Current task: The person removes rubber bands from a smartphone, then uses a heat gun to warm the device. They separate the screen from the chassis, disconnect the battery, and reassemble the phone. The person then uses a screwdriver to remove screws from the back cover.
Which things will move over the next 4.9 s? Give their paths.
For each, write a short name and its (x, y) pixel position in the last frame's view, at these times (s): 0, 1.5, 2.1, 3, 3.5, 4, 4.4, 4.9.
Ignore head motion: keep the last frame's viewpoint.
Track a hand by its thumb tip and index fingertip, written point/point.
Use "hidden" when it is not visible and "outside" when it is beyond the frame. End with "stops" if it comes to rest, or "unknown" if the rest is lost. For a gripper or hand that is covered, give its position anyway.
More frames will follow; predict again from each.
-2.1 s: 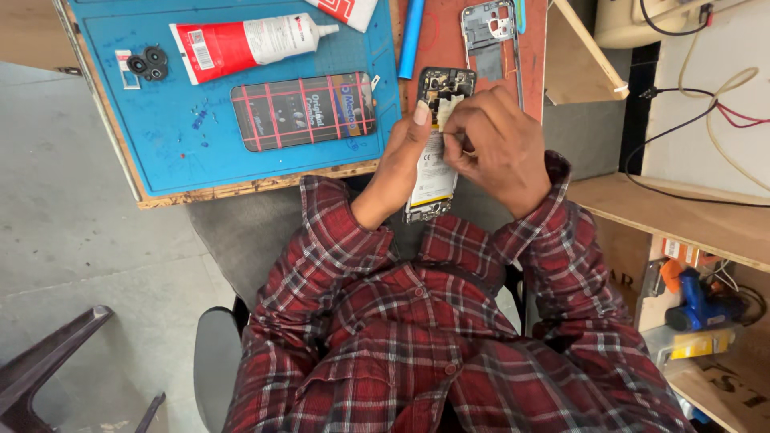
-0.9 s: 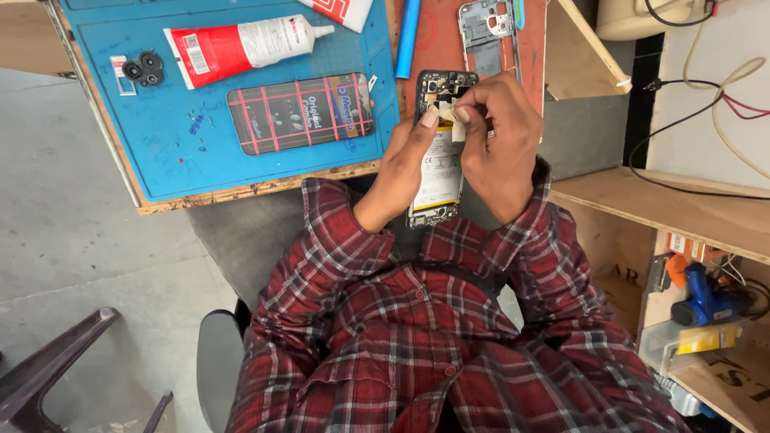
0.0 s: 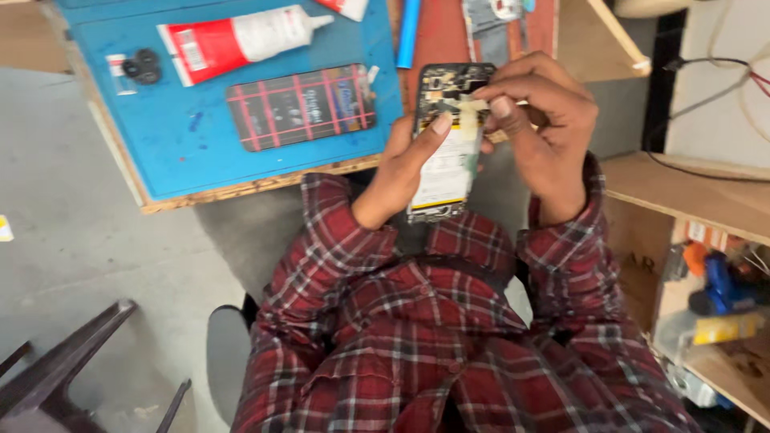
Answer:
opened smartphone with exposed battery: (446, 142) (458, 161) (450, 168) (454, 170) (452, 171) (456, 176) (449, 172) (440, 167)
left hand: (442, 124)/(473, 116) (463, 173)/(471, 114) (461, 167)/(458, 105) (459, 178)/(453, 124) (459, 181)/(459, 120) (463, 184)/(460, 133) (458, 172)/(460, 117) (461, 157)/(459, 112)
right hand: (493, 95)/(484, 84) (470, 156)/(480, 92) (474, 137)/(473, 91) (465, 150)/(475, 100) (500, 120)/(469, 96) (458, 162)/(454, 111) (457, 143)/(461, 103) (448, 139)/(453, 102)

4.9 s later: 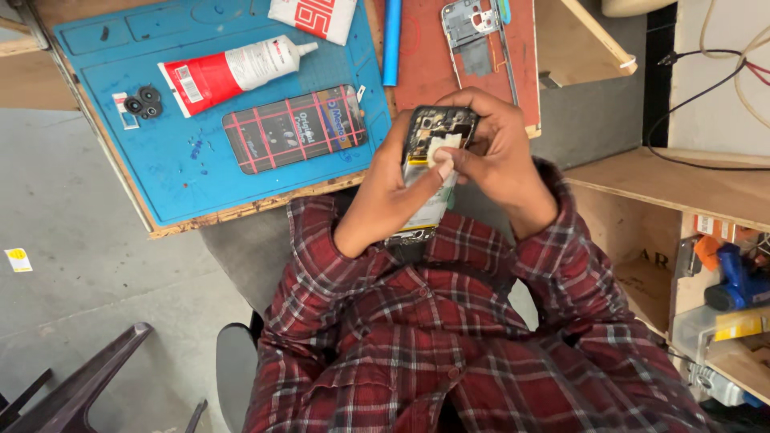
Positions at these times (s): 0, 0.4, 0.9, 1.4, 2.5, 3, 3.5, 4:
opened smartphone with exposed battery: (430, 176) (428, 177) (430, 187) (429, 190) (421, 169) (412, 164) (415, 165) (359, 132)
left hand: (449, 165)/(443, 122) (442, 169)/(435, 109) (445, 182)/(441, 115) (443, 186)/(449, 122) (426, 165)/(414, 93) (422, 155)/(401, 91) (417, 165)/(404, 99) (379, 129)/(316, 63)
right hand: (435, 148)/(438, 112) (434, 150)/(428, 109) (444, 168)/(428, 115) (443, 171)/(428, 110) (423, 139)/(429, 113) (415, 128)/(417, 107) (412, 136)/(423, 119) (386, 223)/(384, 148)

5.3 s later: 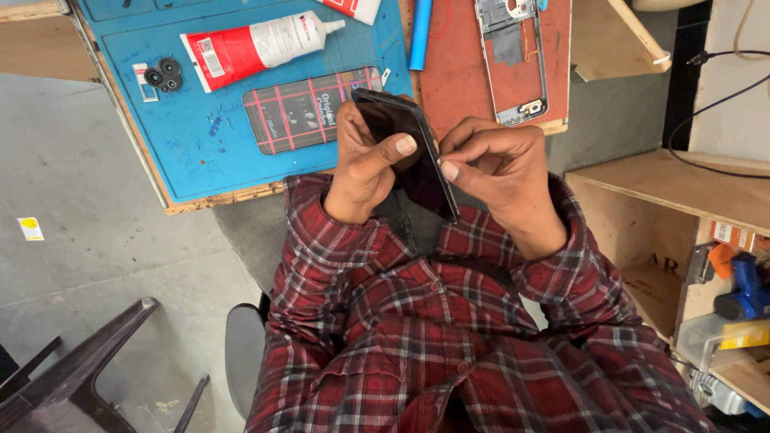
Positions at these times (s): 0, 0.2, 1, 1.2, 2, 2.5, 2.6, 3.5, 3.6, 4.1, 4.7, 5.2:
opened smartphone with exposed battery: (411, 150) (409, 150) (405, 153) (400, 137) (419, 121) (432, 104) (444, 108) (461, 115) (460, 111) (453, 107) (430, 106) (407, 95)
left hand: (411, 139)/(385, 104) (411, 142)/(396, 111) (423, 135)/(412, 114) (415, 113)/(407, 104) (365, 96)/(398, 74) (374, 87)/(422, 60) (383, 89)/(434, 66) (415, 100)/(453, 78) (425, 102)/(453, 78) (480, 151)/(421, 54) (469, 143)/(408, 56) (426, 130)/(403, 42)
right hand: (443, 168)/(444, 165) (444, 168)/(446, 166) (452, 163)/(454, 161) (462, 137)/(449, 127) (432, 149)/(437, 114) (449, 156)/(452, 98) (451, 141)/(457, 99) (493, 109)/(475, 94) (502, 110)/(480, 94) (526, 127)/(478, 93) (531, 120)/(499, 97) (511, 93)/(546, 43)

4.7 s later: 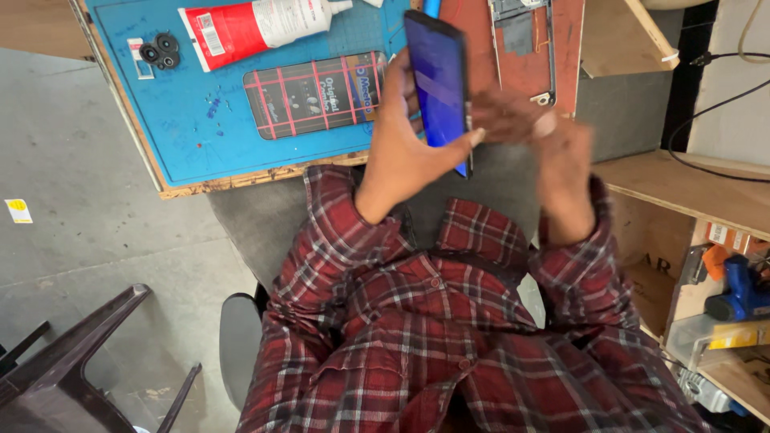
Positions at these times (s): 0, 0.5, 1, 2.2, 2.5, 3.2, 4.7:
opened smartphone with exposed battery: (440, 94) (416, 81) (435, 81) (500, 83) (504, 72) stops
silver phone midframe: (522, 43) (511, 54) (564, 46) (562, 67) (544, 82) (514, 91) (448, 90)
left hand: (475, 135)/(416, 43) (434, 120)/(413, 27) (455, 126)/(437, 34) (464, 125)/(449, 53) (454, 126)/(445, 52) (453, 114)/(450, 66) (442, 140)/(408, 34)
right hand: (541, 113)/(507, 90) (516, 87)/(555, 37) (606, 52)/(606, 28) (573, 111)/(582, 95) (542, 125)/(547, 113) (510, 97)/(522, 83) (441, 160)/(463, 66)

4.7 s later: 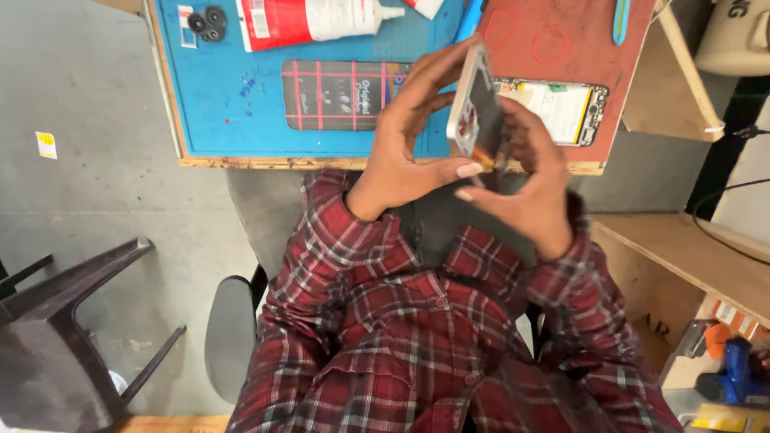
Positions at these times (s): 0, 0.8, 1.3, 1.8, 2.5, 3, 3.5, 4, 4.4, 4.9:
silver phone midframe: (484, 120) (367, 115) (355, 112) (352, 103) (364, 114) (365, 112) (370, 112) (365, 110) stops
blue electric screwdriver tool: hidden hidden hidden (420, 159) (406, 168) (410, 167) (413, 167) (416, 171) (419, 178) (419, 181)
left hand: (467, 171)/(454, 56) (345, 146)/(338, 3) (270, 91)/outside (271, 96)/outside (284, 97)/(366, 11) (285, 97)/(371, 8) (287, 88)/(375, 10) (282, 83)/(367, 5) (272, 86)/(362, 2) (272, 88)/(349, 5)
right hand: (461, 187)/(503, 97) (483, 91)/(491, 23) unknown

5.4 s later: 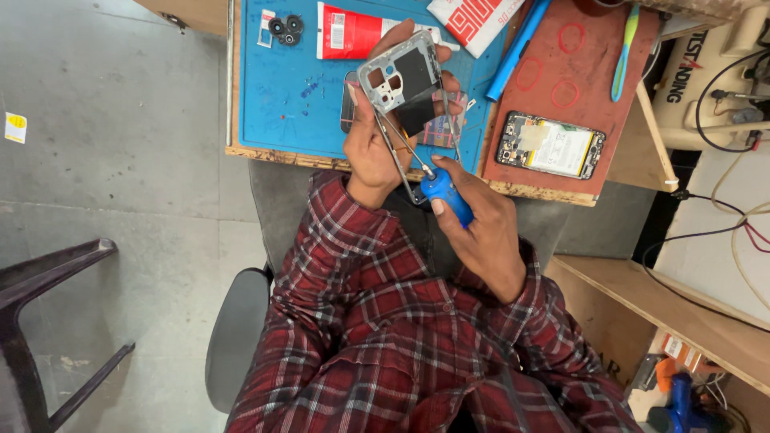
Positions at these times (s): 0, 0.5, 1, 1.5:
silver phone midframe: (411, 115) (410, 115) (397, 109) (380, 109)
blue electric screwdriver tool: (443, 194) (459, 190) (486, 234) (482, 237)
left hand: (346, 91)/(404, 35) (341, 82)/(401, 29) (325, 75)/(388, 33) (299, 86)/(358, 45)
right hand: (436, 199)/(439, 158) (450, 198)/(457, 154) (478, 240)/(485, 201) (476, 241)/(485, 208)

